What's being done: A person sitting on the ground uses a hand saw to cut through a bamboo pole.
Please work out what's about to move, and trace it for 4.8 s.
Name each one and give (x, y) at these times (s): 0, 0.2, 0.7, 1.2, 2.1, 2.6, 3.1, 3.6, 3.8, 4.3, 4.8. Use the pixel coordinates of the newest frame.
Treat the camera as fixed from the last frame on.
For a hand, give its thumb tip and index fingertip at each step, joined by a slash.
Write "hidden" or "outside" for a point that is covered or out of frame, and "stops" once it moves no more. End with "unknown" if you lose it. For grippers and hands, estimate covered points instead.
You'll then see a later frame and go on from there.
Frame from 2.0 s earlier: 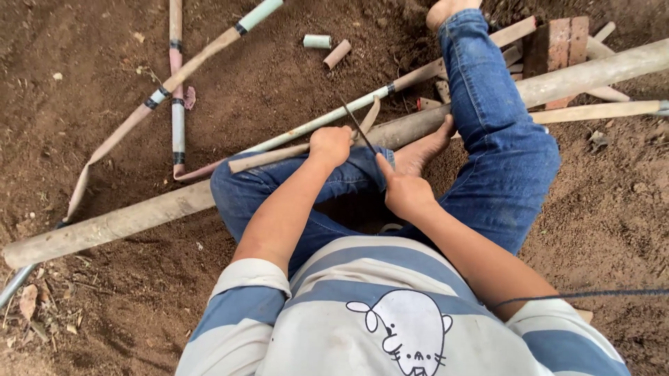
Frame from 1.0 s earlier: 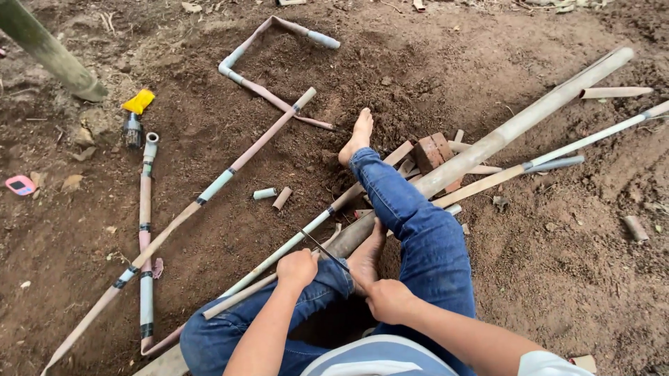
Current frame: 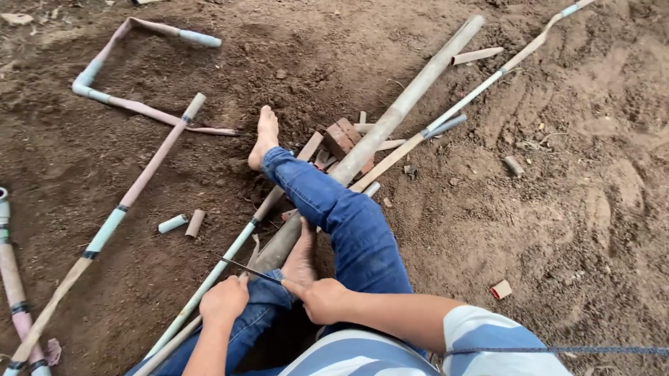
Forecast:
small hand saw with black handle: (258, 275) (253, 271) (244, 265) (253, 279) (259, 282) (255, 279) (248, 275) (244, 272) (255, 278) (249, 274) (243, 273)
short beige pipe with bent end: (201, 319) (203, 326) (201, 323) (200, 326) (224, 321) (224, 321) (225, 319) (219, 323) stops
left hand: (244, 276)/(234, 292) (247, 280)/(239, 294) (248, 277)/(239, 292) (245, 285)/(237, 298) (260, 287)/(254, 300) (261, 286)/(255, 299) (262, 285)/(255, 295) (259, 284)/(251, 295) stops
right hand: (307, 304)/(286, 282) (290, 300)/(269, 276) (289, 297)/(267, 273) (298, 304)/(276, 281) (311, 307)/(289, 284) (301, 304)/(280, 280) (295, 301)/(277, 278) (292, 297)/(272, 276) (308, 303)/(284, 283) (297, 300)/(276, 279) (290, 297)/(269, 277)

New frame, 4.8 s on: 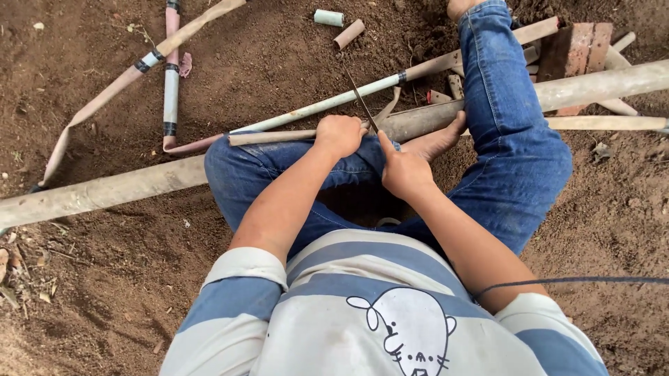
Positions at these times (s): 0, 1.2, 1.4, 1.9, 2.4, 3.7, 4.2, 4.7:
small hand saw with black handle: (366, 110) (392, 133) (395, 144) (381, 132) (380, 134) (371, 117) (376, 125) (378, 128)
right hand: (391, 165)/(385, 132) (411, 185)/(414, 160) (412, 184)/(410, 164) (411, 195)/(403, 164) (414, 200)/(404, 166) (399, 177)/(389, 143) (408, 191)/(397, 157) (410, 192)/(401, 160)

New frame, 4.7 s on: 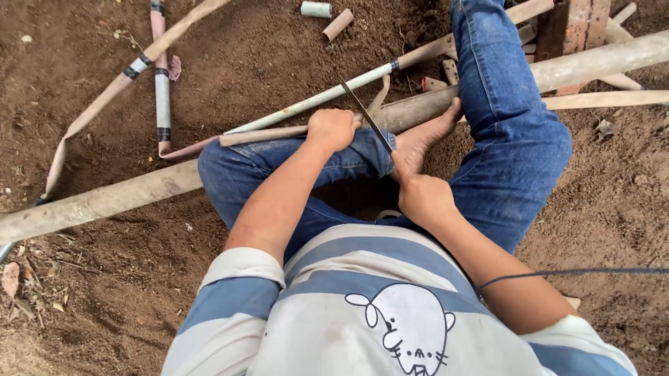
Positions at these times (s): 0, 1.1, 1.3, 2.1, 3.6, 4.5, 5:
small hand saw with black handle: (371, 122) (371, 124) (362, 111) (360, 108) (370, 123) (394, 95) (385, 104)
left hand: (359, 122)/(344, 128) (357, 124)/(342, 127) (355, 121)/(342, 124) (354, 121)/(342, 125) (351, 120)/(339, 123) (351, 116)/(334, 116) (349, 116)/(334, 119)
right hand: (408, 186)/(397, 153) (408, 187)/(396, 156) (394, 169)/(383, 134) (394, 171)/(383, 139) (406, 186)/(400, 161) (412, 160)/(418, 133) (406, 163)/(411, 137)

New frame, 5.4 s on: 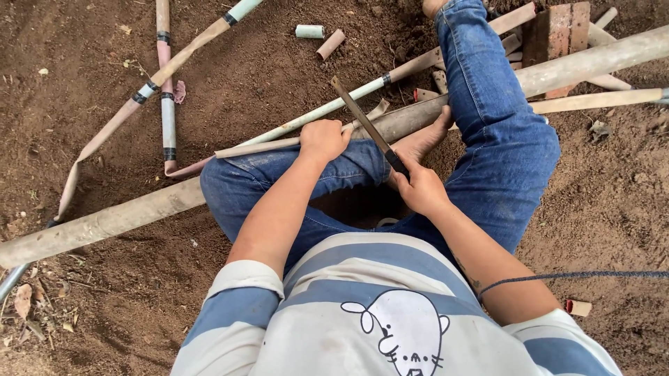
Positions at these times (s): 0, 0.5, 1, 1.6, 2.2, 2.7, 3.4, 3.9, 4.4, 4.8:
small hand saw with black handle: (369, 127) (365, 133) (363, 134) (374, 126) (376, 125) (372, 124) (368, 116) (369, 118) (384, 130) (381, 130)
short beige pipe with bent end: (296, 141) (296, 142) (299, 145) (306, 132) (307, 127) stops
left hand: (348, 130)/(333, 138) (348, 130)/(333, 139) (350, 131)/(338, 135) (357, 117)/(344, 127) (358, 112)/(346, 121) (355, 113)/(344, 121) (356, 111)/(344, 122) (354, 110)/(341, 120) stops
right hand: (399, 176)/(399, 150) (398, 178)/(397, 169) (397, 178)/(384, 149) (411, 178)/(400, 151) (407, 179)/(397, 147) (405, 176)/(395, 143) (403, 164)/(393, 130) (405, 167)/(394, 135) (417, 188)/(408, 158) (411, 183)/(405, 159)

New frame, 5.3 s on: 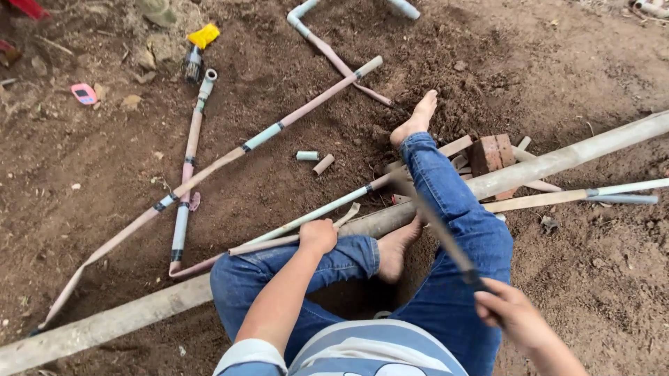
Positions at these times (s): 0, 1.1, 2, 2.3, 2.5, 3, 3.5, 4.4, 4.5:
small hand saw with black handle: (441, 232) (364, 227) (364, 236) stops
left hand: (334, 228)/(325, 233) (342, 237)/(344, 238) (347, 229)/(332, 236) (346, 227)/(333, 235) (347, 226)/(333, 232) (346, 233)/(348, 226) (347, 233)/(347, 227) (329, 236)/(312, 236) (329, 236)/(312, 236)
right hand: (480, 297)/(466, 282) (390, 273)/(387, 253) (390, 274)/(387, 256) (387, 273)/(388, 266) (388, 271)/(390, 267) (391, 269)/(386, 255) (388, 269)/(379, 249) (385, 269)/(382, 256) (385, 269)/(382, 256)

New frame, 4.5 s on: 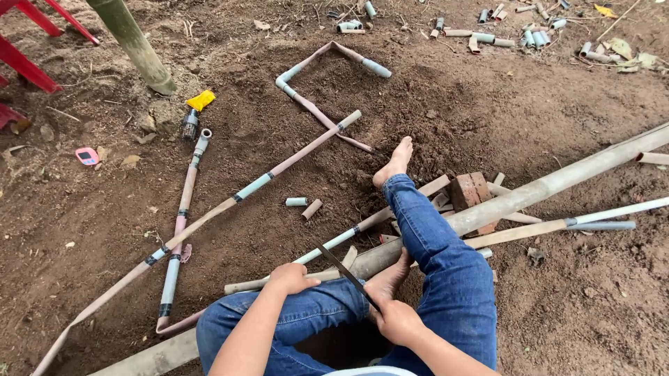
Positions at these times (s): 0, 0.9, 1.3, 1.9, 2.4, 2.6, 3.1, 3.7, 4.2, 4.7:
small hand saw with black handle: (349, 277) (345, 277) (349, 278) (343, 275) (359, 275) (358, 274) (353, 281) (346, 284) (352, 288) (356, 291)
short beige pipe with bent end: (294, 280) (289, 284) (290, 287) (291, 287) (290, 290) (290, 293) stops
left hand: (318, 283)/(301, 284) (319, 286)/(309, 284) (331, 287)/(319, 285) (335, 286)/(324, 284) (331, 284)/(321, 285) (332, 287)/(322, 289) (334, 292)/(323, 291) stops
right hand: (374, 313)/(371, 299) (372, 317)/(373, 307) (373, 322)/(371, 302) (382, 327)/(384, 328) (387, 322)/(383, 299) (386, 321)/(380, 295) (383, 327)/(378, 304) (389, 327)/(375, 308) (404, 330)/(385, 308) (406, 330)/(388, 306)

